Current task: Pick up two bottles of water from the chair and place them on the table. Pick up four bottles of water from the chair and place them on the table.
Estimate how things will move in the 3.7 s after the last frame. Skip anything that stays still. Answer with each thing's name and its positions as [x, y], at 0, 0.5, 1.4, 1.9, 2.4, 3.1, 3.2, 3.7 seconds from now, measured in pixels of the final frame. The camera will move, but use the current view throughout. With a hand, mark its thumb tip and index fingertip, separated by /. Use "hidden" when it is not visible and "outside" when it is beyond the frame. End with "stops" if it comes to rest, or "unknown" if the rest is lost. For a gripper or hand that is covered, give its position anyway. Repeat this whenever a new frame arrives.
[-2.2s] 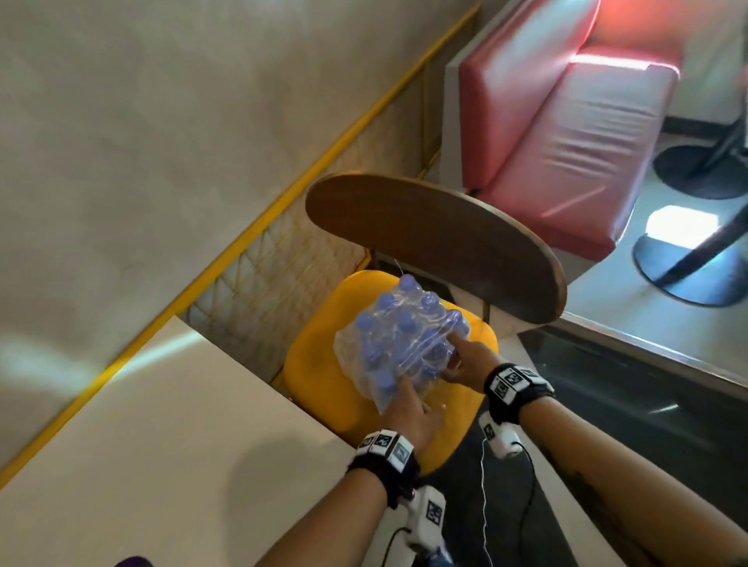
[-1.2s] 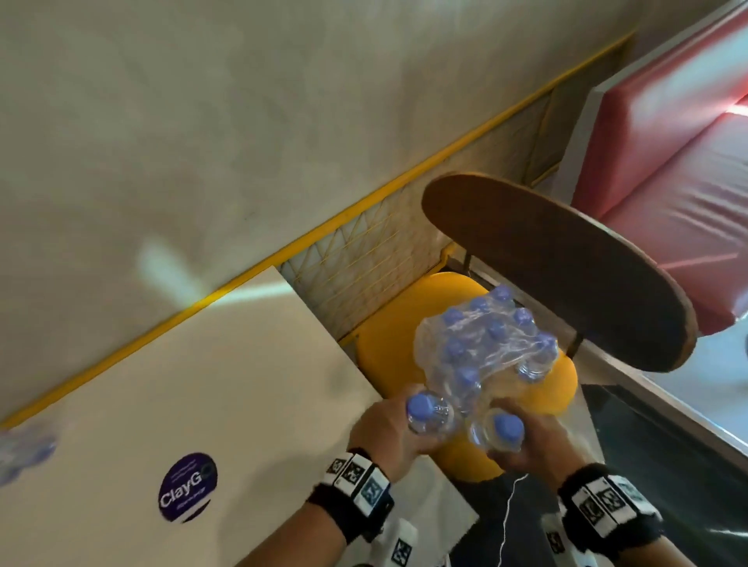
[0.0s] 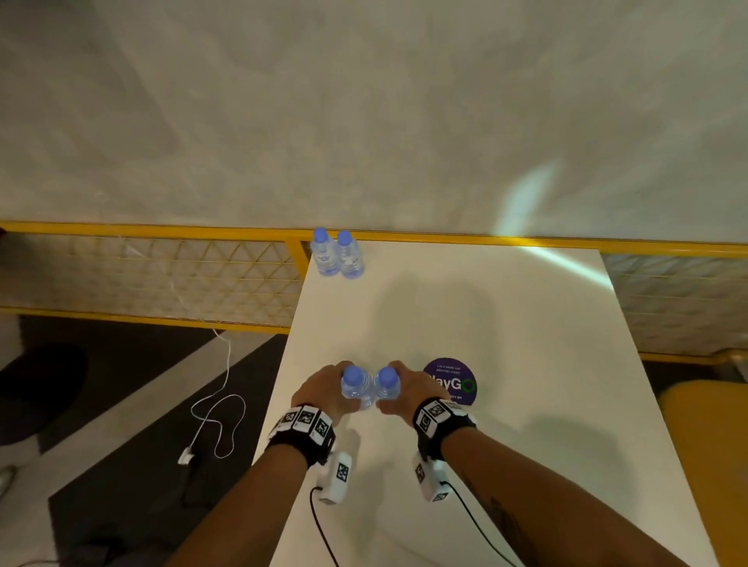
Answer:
small blue-capped water bottle: outside outside outside outside outside [432, 406] [431, 400] [432, 392]
small blue-capped water bottle: hidden hidden outside outside outside [463, 411] [460, 398] [463, 395]
left hand: [368, 401]/[359, 382] [411, 430]/[379, 394] outside outside outside [444, 423]/[437, 411] [445, 419]/[438, 404] [436, 415]/[426, 383]
right hand: [378, 407]/[388, 379] [473, 449]/[487, 426] outside outside outside [454, 440]/[460, 410] [447, 426]/[457, 399] [456, 413]/[463, 389]

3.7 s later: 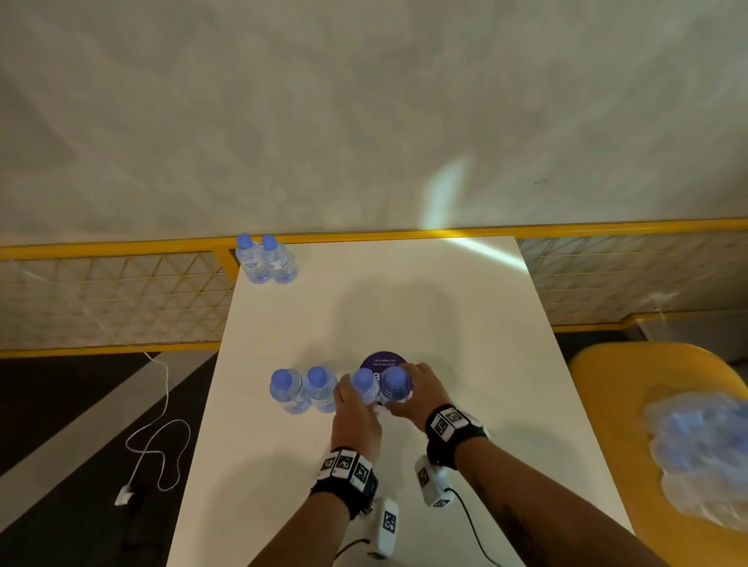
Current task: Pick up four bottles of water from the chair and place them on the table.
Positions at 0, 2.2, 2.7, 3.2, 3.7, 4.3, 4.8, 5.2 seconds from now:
small blue-capped water bottle: hidden outside [538, 440] [286, 439] [278, 423] stops
small blue-capped water bottle: hidden outside [614, 490] [339, 445] [319, 417] stops
left hand: [369, 408]/[358, 378] outside [556, 467]/[543, 446] [302, 463]/[290, 430] [297, 436]/[289, 428] [404, 484]/[383, 480] outside/[728, 531] [747, 510]/outside
right hand: [389, 403]/[395, 379] outside [601, 518]/[614, 474] [336, 473]/[341, 435] [307, 435]/[316, 416] [473, 477]/[469, 470] outside outside

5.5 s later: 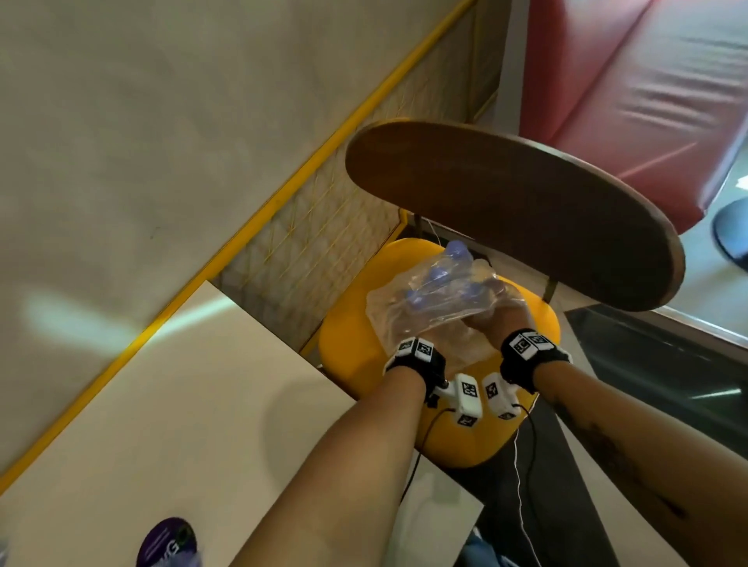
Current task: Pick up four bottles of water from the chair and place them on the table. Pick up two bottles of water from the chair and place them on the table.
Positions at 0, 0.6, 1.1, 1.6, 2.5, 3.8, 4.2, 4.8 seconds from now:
small blue-capped water bottle: [417, 306] [380, 435] outside outside outside stops
small blue-capped water bottle: [479, 297] [443, 412] outside outside outside stops
small blue-capped water bottle: [438, 279] [438, 279] hidden hidden hidden [454, 274] [452, 293] [478, 382]
small blue-capped water bottle: [457, 257] [457, 257] [457, 257] [457, 257] [457, 257] [457, 257] [465, 273] [477, 337]
clear plastic bottle wrap: [438, 310] [438, 310] [438, 310] [438, 310] [438, 310] [427, 289] [431, 310] [446, 315]
left hand: [442, 372]/[432, 353] [401, 453]/[388, 425] outside outside outside [471, 290]/[460, 295] [476, 315]/[468, 316] [488, 419]/[485, 385]
right hand: [469, 312]/[479, 296] [444, 440]/[444, 399] outside outside [344, 482]/[352, 487] [470, 297]/[470, 301] [466, 306]/[469, 302] [481, 367]/[481, 340]

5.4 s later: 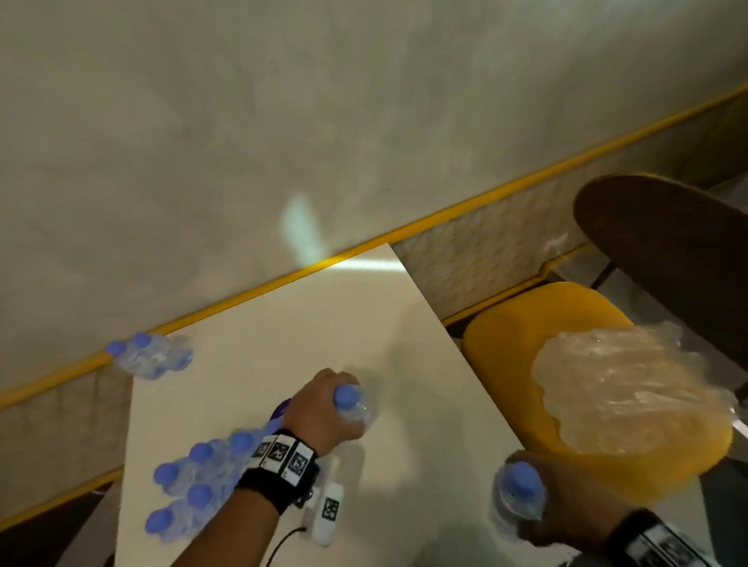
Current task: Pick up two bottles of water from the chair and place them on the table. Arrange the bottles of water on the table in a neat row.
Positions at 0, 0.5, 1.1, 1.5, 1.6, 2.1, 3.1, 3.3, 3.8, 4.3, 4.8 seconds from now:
small blue-capped water bottle: [178, 476] [178, 476] [178, 476] [178, 476] [176, 478] [154, 459] [144, 381] [146, 382] [138, 379] stops
small blue-capped water bottle: [212, 458] [212, 458] [212, 458] [212, 458] [212, 458] [212, 458] [212, 458] [212, 458] [212, 458] [212, 456] [184, 381]
small blue-capped water bottle: [171, 521] [171, 521] [171, 521] [171, 521] [169, 525] [169, 507] [147, 376] [154, 374] [151, 367] stops
small blue-capped water bottle: [207, 499] [207, 499] [207, 499] [207, 499] [207, 499] [207, 499] [207, 499] [207, 499] [207, 499] [203, 502] [191, 430]
small blue-capped water bottle: [353, 404] [316, 418] [314, 423] [308, 425] stops
small blue-capped water bottle: [518, 497] [337, 447] [331, 460] stops
left hand: [368, 431]/[363, 394] [314, 437]/[316, 405] [302, 445]/[307, 397] [165, 482]/[174, 452] [170, 487]/[178, 462] [132, 461]/[136, 444] [115, 377]/[124, 362] [117, 373]/[125, 361] [129, 397]/[132, 383] [201, 465]/[212, 449] [180, 376]/[178, 369]
right hand: [511, 524]/[510, 483] [335, 473]/[337, 445] [325, 491]/[343, 426] [186, 540]/[173, 504] [169, 540]/[152, 517] [155, 503]/[149, 495] [120, 360]/[121, 346] [123, 360]/[133, 349] [137, 412]/[142, 392] [201, 503]/[199, 492] [181, 428]/[188, 421]

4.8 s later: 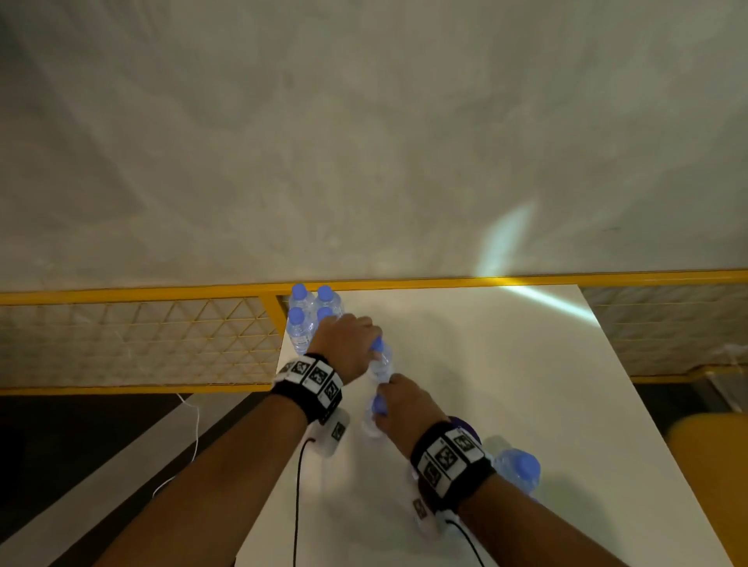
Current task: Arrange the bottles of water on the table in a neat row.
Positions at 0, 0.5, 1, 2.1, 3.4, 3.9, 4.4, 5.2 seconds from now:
small blue-capped water bottle: [379, 359] [359, 307] [355, 300] stops
small blue-capped water bottle: hidden hidden hidden [439, 462] [384, 301] [388, 297] stops
small blue-capped water bottle: [378, 415] [372, 333] [357, 332] stops
small blue-capped water bottle: hidden hidden hidden [433, 507] [388, 328] stops
left hand: [380, 353]/[375, 342] [355, 299]/[357, 294] [344, 300]/[358, 285] [442, 474]/[441, 458] [374, 296]/[381, 288] [382, 298]/[387, 282] [431, 338]/[434, 325] [478, 472]/[478, 460]
right hand: [377, 412]/[380, 405] [372, 322]/[375, 316] [356, 311]/[351, 300] [442, 518]/[439, 491] [388, 310]/[387, 301] [388, 317]/[390, 307] [465, 424]/[462, 411] [492, 527]/[477, 489]

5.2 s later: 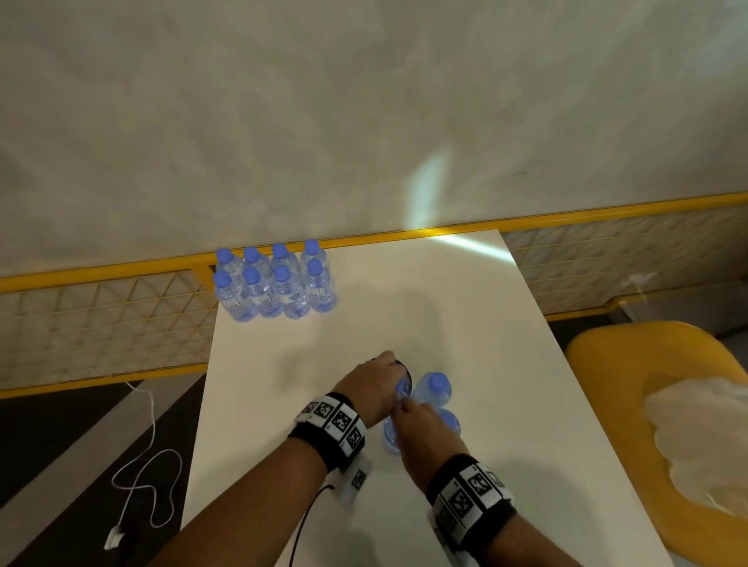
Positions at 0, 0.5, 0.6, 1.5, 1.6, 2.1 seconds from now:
small blue-capped water bottle: [401, 388] [355, 284] [348, 270] [343, 250] [343, 250] [338, 243]
small blue-capped water bottle: [395, 435] [368, 341] [363, 322] [343, 280] [343, 280] [345, 273]
left hand: [398, 395]/[398, 387] [347, 272]/[354, 264] [339, 260]/[347, 252] [334, 255]/[344, 238] [335, 256]/[343, 235] [421, 356]/[424, 341]
right hand: [408, 437]/[396, 409] [373, 327]/[373, 322] [366, 311]/[367, 303] [342, 261]/[341, 250] [340, 266]/[340, 249] [429, 395]/[427, 385]

